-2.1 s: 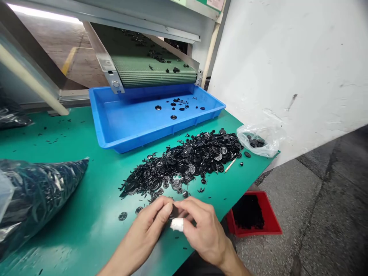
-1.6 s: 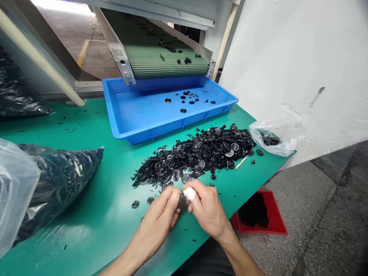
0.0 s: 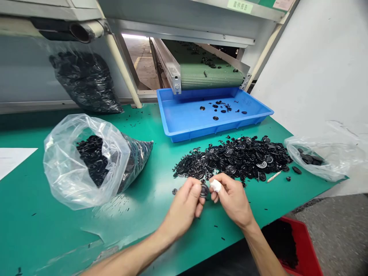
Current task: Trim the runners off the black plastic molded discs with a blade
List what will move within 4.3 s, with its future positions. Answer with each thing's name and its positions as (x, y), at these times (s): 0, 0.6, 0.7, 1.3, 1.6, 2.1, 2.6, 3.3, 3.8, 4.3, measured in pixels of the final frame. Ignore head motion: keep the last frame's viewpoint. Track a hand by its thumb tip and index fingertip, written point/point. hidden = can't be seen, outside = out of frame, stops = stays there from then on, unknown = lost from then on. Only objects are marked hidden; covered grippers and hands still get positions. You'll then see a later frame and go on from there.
handful of black plastic discs: hidden (147, 196) (149, 200) hidden hidden hidden hidden (154, 194) hidden hidden
black plastic molded disc: hidden (180, 173) (181, 175) (185, 189) (184, 188) (188, 194) (185, 198) hidden hidden hidden
black plastic molded disc: hidden hidden hidden hidden hidden hidden hidden (185, 174) (183, 192) (177, 186)
left hand: (200, 180)/(200, 192) (150, 171)/(156, 179) (158, 173)/(160, 182) (183, 180)/(180, 192) (181, 177)/(178, 192) (187, 185)/(186, 200) (184, 189)/(181, 206) (160, 171)/(164, 177) (181, 187)/(175, 203) (173, 180)/(172, 192)
right hand: (213, 182)/(207, 185) (190, 175)/(183, 178) (195, 179)/(184, 182) (190, 196)/(183, 187) (184, 196)/(182, 183) (195, 200)/(182, 191) (189, 201)/(178, 199) (193, 174)/(187, 173) (191, 197)/(180, 194) (186, 179)/(178, 183)

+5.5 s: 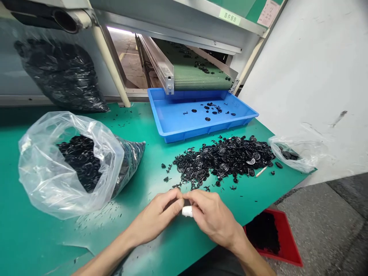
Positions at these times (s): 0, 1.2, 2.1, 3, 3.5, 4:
handful of black plastic discs: hidden (165, 197) hidden hidden (185, 190) (185, 186)
black plastic molded disc: hidden hidden (202, 182) (202, 190) hidden hidden
left hand: (185, 198)/(179, 211) (174, 178)/(173, 179) (203, 184)/(201, 193) (207, 186)/(201, 203) (194, 173)/(198, 172) (194, 173)/(194, 170)
right hand: (194, 206)/(181, 204) (222, 170)/(210, 167) (215, 189)/(204, 178) (211, 188)/(202, 189) (210, 159)/(202, 158) (215, 161)/(206, 159)

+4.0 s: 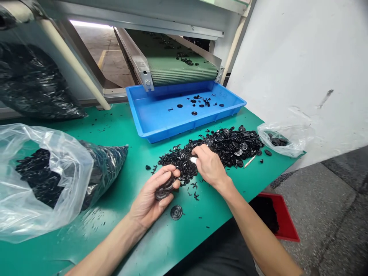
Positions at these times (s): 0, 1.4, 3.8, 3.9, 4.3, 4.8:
handful of black plastic discs: (164, 189) (173, 179) hidden hidden hidden hidden
black plastic molded disc: hidden hidden (195, 187) (193, 197) (191, 203) (161, 179)
left hand: (173, 174)/(174, 170) (183, 179)/(176, 180) unknown
right hand: (200, 157)/(191, 156) (216, 174)/(205, 165) (197, 193)/(190, 180) (200, 199)/(188, 192) (198, 206)/(187, 206) (194, 175)/(182, 170)

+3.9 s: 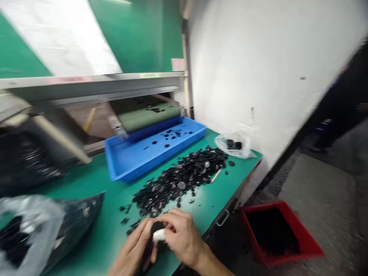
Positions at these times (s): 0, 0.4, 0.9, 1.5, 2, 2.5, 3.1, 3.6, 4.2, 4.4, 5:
black plastic molded disc: (157, 228) (155, 236) (126, 219) hidden hidden hidden hidden hidden hidden hidden hidden
black plastic molded disc: hidden hidden hidden hidden hidden (145, 214) (146, 226) (126, 219) hidden hidden hidden
right hand: (165, 229)/(152, 224) (162, 236)/(151, 240) (161, 205)/(151, 204) (161, 204)/(160, 205) (161, 201)/(161, 205) (149, 212)/(150, 205) (152, 223)/(146, 228) (152, 207)/(144, 207) (157, 208)/(149, 209) (152, 212)/(141, 220) (153, 222)/(143, 223)

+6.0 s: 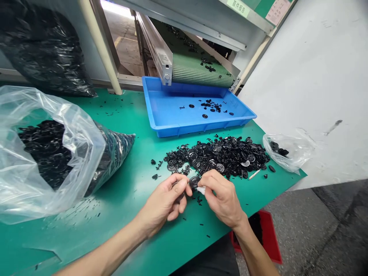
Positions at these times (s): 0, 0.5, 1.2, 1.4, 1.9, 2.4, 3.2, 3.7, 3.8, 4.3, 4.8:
handful of black plastic discs: hidden (181, 202) (173, 192) (172, 194) (177, 197) (178, 197) (178, 196) (173, 194) (175, 197) (176, 189) hidden
black plastic molded disc: (194, 182) (187, 189) hidden hidden hidden hidden hidden hidden hidden hidden hidden
black plastic molded disc: hidden hidden hidden hidden (186, 182) (191, 190) (184, 183) hidden hidden hidden hidden
black plastic molded disc: hidden hidden hidden hidden hidden hidden (192, 156) (191, 174) (188, 183) (192, 190) (191, 191)
left hand: (188, 179)/(188, 185) (185, 180)/(185, 198) (180, 173)/(184, 180) (183, 178)/(185, 178) (185, 175)/(186, 188) (189, 182)/(190, 190) (182, 176)/(188, 178) (177, 170)/(184, 180) (182, 172)/(185, 183) (188, 180)/(186, 185) (185, 186)/(188, 194)
right hand: (206, 185)/(195, 189) (191, 192)/(180, 187) (202, 166)/(196, 167) (202, 167)/(196, 169) (195, 188)/(186, 189) (197, 195)/(184, 185) (198, 162)/(190, 157) (205, 173)/(194, 176) (204, 181)/(192, 184) (192, 196)/(189, 191) (194, 198)/(184, 190)

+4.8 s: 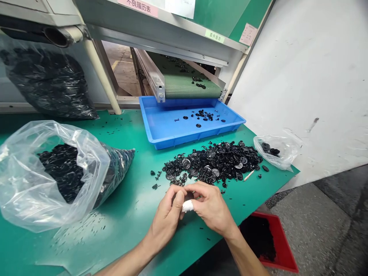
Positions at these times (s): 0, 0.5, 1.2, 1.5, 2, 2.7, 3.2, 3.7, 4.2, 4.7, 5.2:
handful of black plastic discs: hidden hidden hidden hidden hidden (174, 199) (174, 196) (174, 198) (174, 199) (172, 203) (179, 204)
black plastic molded disc: hidden hidden hidden hidden hidden (191, 167) (189, 193) (191, 198) (181, 183) hidden hidden
black plastic molded disc: hidden hidden hidden hidden hidden hidden hidden hidden hidden (192, 172) (193, 196)
left hand: (183, 192)/(186, 200) (181, 190)/(184, 195) (186, 189)/(187, 200) (186, 188)/(187, 199) (187, 190)/(184, 206) (179, 181)/(180, 189) (186, 186)/(186, 195) (189, 192)/(188, 204) (179, 180)/(182, 186) (180, 182)/(182, 183) (190, 188)/(191, 198)
right hand: (192, 202)/(182, 196) (185, 192)/(182, 193) (196, 191)/(184, 186) (196, 202)/(187, 193) (196, 193)/(187, 196) (195, 173)/(188, 167) (197, 197)/(188, 194) (198, 199)/(191, 200) (192, 162)/(185, 160) (198, 171)/(197, 172) (198, 198)/(186, 194)

